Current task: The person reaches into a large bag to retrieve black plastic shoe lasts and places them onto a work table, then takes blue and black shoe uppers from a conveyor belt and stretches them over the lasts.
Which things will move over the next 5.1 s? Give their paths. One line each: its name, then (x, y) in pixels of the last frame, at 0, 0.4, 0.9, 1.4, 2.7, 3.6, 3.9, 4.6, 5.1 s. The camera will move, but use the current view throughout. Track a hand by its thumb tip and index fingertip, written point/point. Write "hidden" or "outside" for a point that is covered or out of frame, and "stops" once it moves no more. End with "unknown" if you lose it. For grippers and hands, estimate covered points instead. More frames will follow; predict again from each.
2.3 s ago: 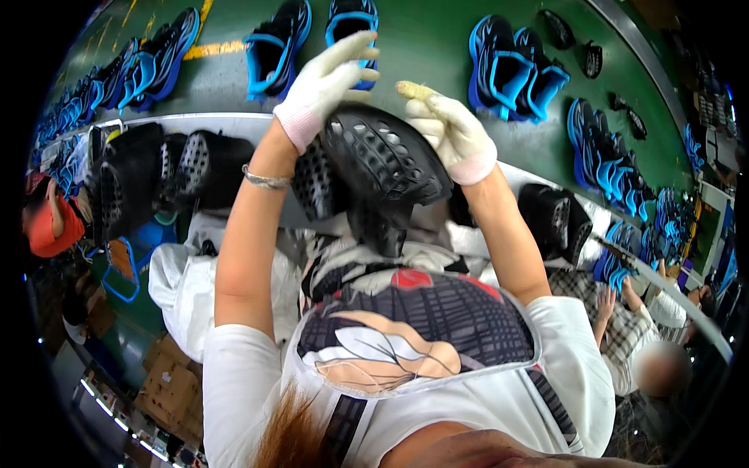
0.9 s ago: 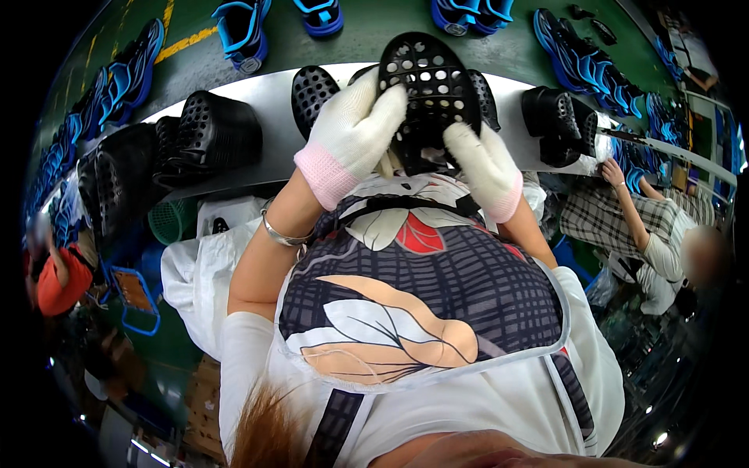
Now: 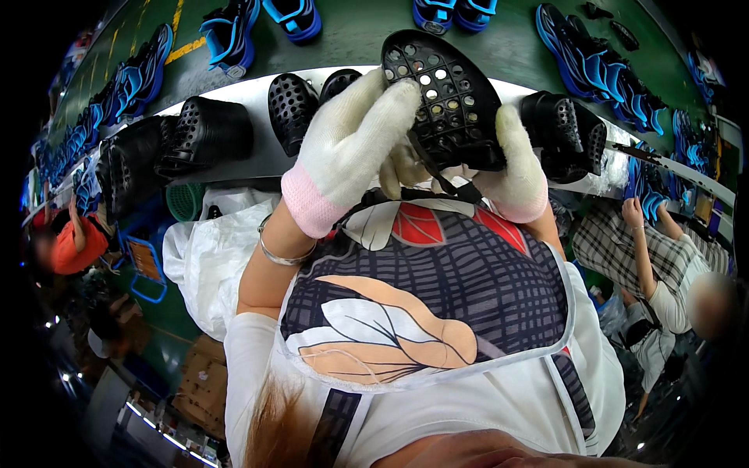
black perforated plastic shoe last: (442, 103) (416, 102) (454, 134) (454, 134) (437, 119) (415, 103) (415, 87) outside hidden
black and blue sneaker: (433, 12) (433, 12) (433, 12) (433, 12) (433, 12) (433, 12) (433, 12) (433, 12) outside
black perforated plastic shoe last: hidden hidden (594, 134) (565, 122) stops
left hand: (414, 89)/(423, 94) (400, 95)/(410, 71) (395, 110)/(412, 85) (388, 120)/(398, 95) (371, 125)/(375, 103) (371, 85)/(383, 62) (375, 55)/(376, 51) (361, 19)/(357, 5) (384, 30)/(374, 28)
right hand: (506, 102)/(429, 98) (463, 145)/(438, 92) (585, 145)/(615, 130) (556, 142)/(584, 121) (452, 127)/(439, 127) (401, 149)/(418, 116) (402, 142)/(420, 115) (400, 21)/(423, 26) outside

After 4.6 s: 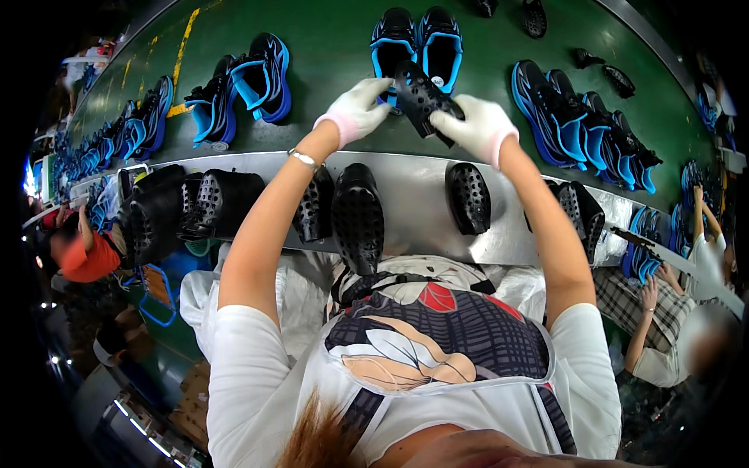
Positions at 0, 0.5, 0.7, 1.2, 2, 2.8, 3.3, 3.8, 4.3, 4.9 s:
black perforated plastic shoe last: (468, 197) (468, 197) (468, 197) (468, 197) (468, 197) (470, 193) (417, 199) (379, 133) (416, 80) hidden
black and blue sneaker: (393, 49) (382, 55) (383, 55) (389, 56) (329, 77) (296, 78) stops
black and blue sneaker: (440, 49) (440, 49) (440, 49) (440, 49) (440, 49) (440, 49) (440, 49) (440, 49) (397, 39) (398, 46)
left hand: (391, 103)/(387, 82) (412, 110)/(403, 105) (412, 116)/(404, 104) (406, 112)/(403, 106) (339, 99)/(332, 77) (364, 166)/(362, 140) (407, 174)/(427, 165) (383, 135)/(389, 121) (400, 103)/(399, 80) (411, 105)/(411, 97)
right hand: (432, 119)/(454, 118) (397, 69)/(413, 69) (390, 75)/(403, 76) (391, 63)/(398, 66) (496, 222)/(508, 193) (475, 227)/(485, 193) (452, 259)/(452, 196) (401, 181)/(425, 169) (424, 90)/(454, 105) (384, 54)/(391, 53)

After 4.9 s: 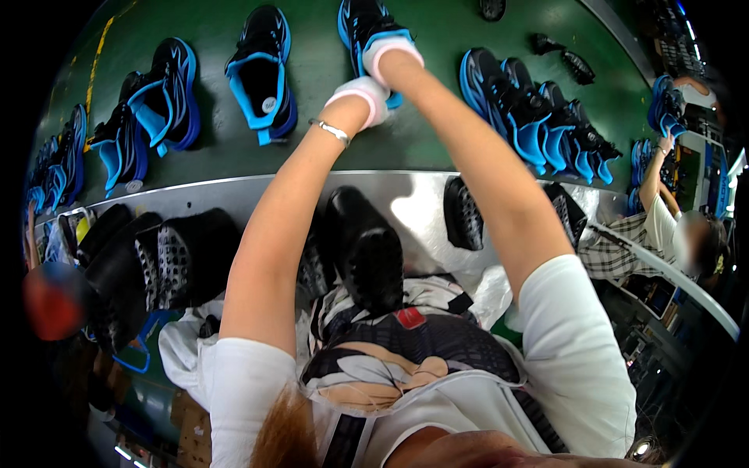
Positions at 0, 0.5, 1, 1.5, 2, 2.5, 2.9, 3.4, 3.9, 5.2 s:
black and blue sneaker: (367, 37) (360, 36) (362, 50) (357, 49) (391, 158) stops
black perforated plastic shoe last: hidden outside outside (467, 3) (448, 176) (524, 323) (525, 324) (547, 264) (548, 249) (565, 225)
black perforated plastic shoe last: (491, 8) (491, 8) (491, 8) (485, 87) (465, 197) (472, 252) (475, 295) (476, 273) (488, 261) (466, 285)
left hand: (384, 109)/(380, 96) (381, 112)/(369, 98) (372, 119)/(364, 108) (367, 118)/(357, 107) (353, 101)/(393, 122) (442, 299)/(467, 251) (476, 307)/(494, 261) (432, 310)/(435, 238) (437, 301)/(437, 234) (420, 325)/(403, 264)
right hand: (352, 48)/(358, 45) (364, 59)/(371, 61) outside (467, 7)/(467, 8) (494, 170)/(486, 159) (551, 287)/(547, 269) (530, 305)/(523, 291) (542, 265)/(541, 263) (544, 252)/(542, 250) (554, 230)/(535, 230)

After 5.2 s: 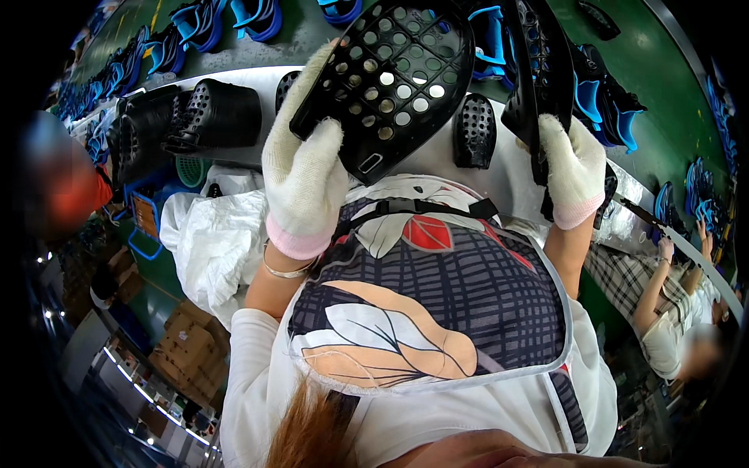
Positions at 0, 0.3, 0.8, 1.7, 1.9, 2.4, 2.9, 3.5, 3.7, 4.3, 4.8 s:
black perforated plastic shoe last: (538, 76) (536, 72) (463, 73) (357, 78) (355, 77) (332, 55) (338, 76) (309, 94) (310, 111) (363, 118) (356, 118)
black perforated plastic shoe last: (389, 88) (380, 95) (434, 124) (332, 177) (311, 174) (145, 140) (161, 131) hidden hidden hidden hidden
black perforated plastic shoe last: hidden hidden hidden hidden hidden hidden hidden hidden (245, 146) (259, 144) (278, 131)
left hand: (337, 129)/(335, 66) (328, 138)/(320, 70) (396, 196)/(388, 109) (298, 193)/(298, 173) (285, 217)/(307, 178) (159, 157)/(138, 146) (175, 137)/(150, 135) (214, 158)/(198, 121) (259, 155)/(257, 124) (257, 161)/(250, 148) (286, 154)/(262, 131)
right hand: (547, 116)/(530, 122) (534, 118)/(518, 118) (451, 133)/(448, 130) (331, 145)/(328, 111) (320, 115)/(319, 108) (313, 76)/(311, 62) (308, 99)/(310, 83) (281, 124)/(279, 111) (286, 152)/(280, 135) (363, 137)/(356, 116) (424, 149)/(424, 132)

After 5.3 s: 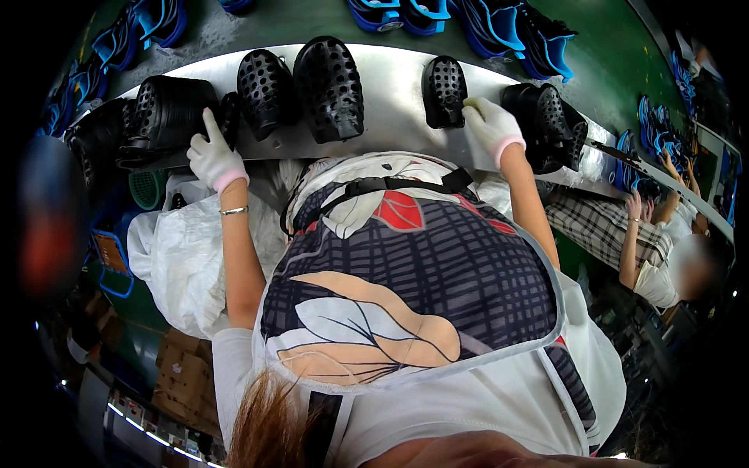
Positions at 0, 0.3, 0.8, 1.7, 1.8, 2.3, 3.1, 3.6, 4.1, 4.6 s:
black and blue sneaker: (374, 12) (374, 12) outside outside outside outside outside (337, 15) stops
black and blue sneaker: (424, 14) (424, 14) outside outside outside outside outside stops
black perforated plastic shoe last: hidden hidden hidden (261, 90) (261, 90) (257, 88) (259, 92) (209, 82) (411, 22) (326, 89)
black perforated plastic shoe last: hidden hidden hidden hidden hidden hidden hidden hidden (266, 99) (249, 100)
left hand: (228, 145)/(208, 108) (261, 145)/(237, 112) (256, 161)/(227, 142) (263, 140)/(248, 112) (262, 140)/(248, 112) (252, 138)/(239, 107) (257, 142)/(245, 111) (216, 127)/(188, 103) (225, 67)/(202, 33) (210, 85)/(217, 61)
right hand: (467, 107)/(467, 104) (451, 86)/(451, 77) (369, 23)/(372, 2) (420, 15)/(427, 4) (424, 10)/outside outside outside (357, 20)/(354, 6) outside (358, 100)/(354, 78)

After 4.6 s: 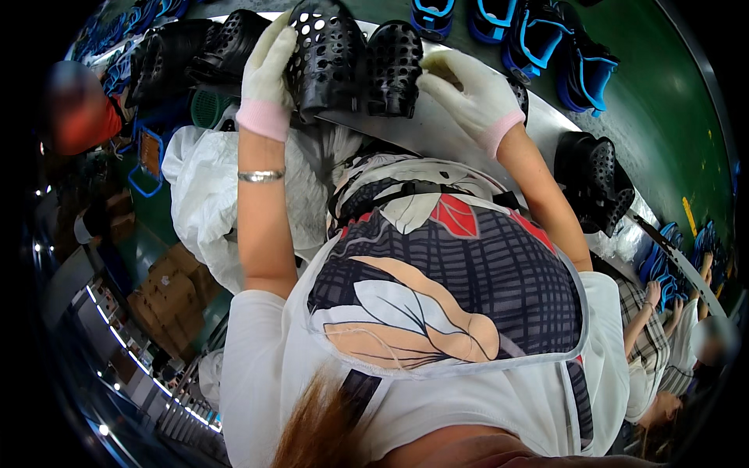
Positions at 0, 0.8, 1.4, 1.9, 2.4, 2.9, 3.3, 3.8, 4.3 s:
black and blue sneaker: (433, 18) (433, 18) (433, 18) outside outside outside outside outside outside
black perforated plastic shoe last: (324, 56) (385, 65) outside (426, 2) hidden hidden hidden hidden hidden
left hand: (293, 30)/(307, 13) (310, 19)/(319, 10) outside outside outside (431, 22)/(432, 15) (434, 8)/(420, 8) (420, 10)/(412, 9) (424, 3)/outside
right hand: (419, 86)/(423, 68) (392, 127)/(412, 82) (376, 23)/(411, 18) outside/(467, 16) outside outside outside outside outside

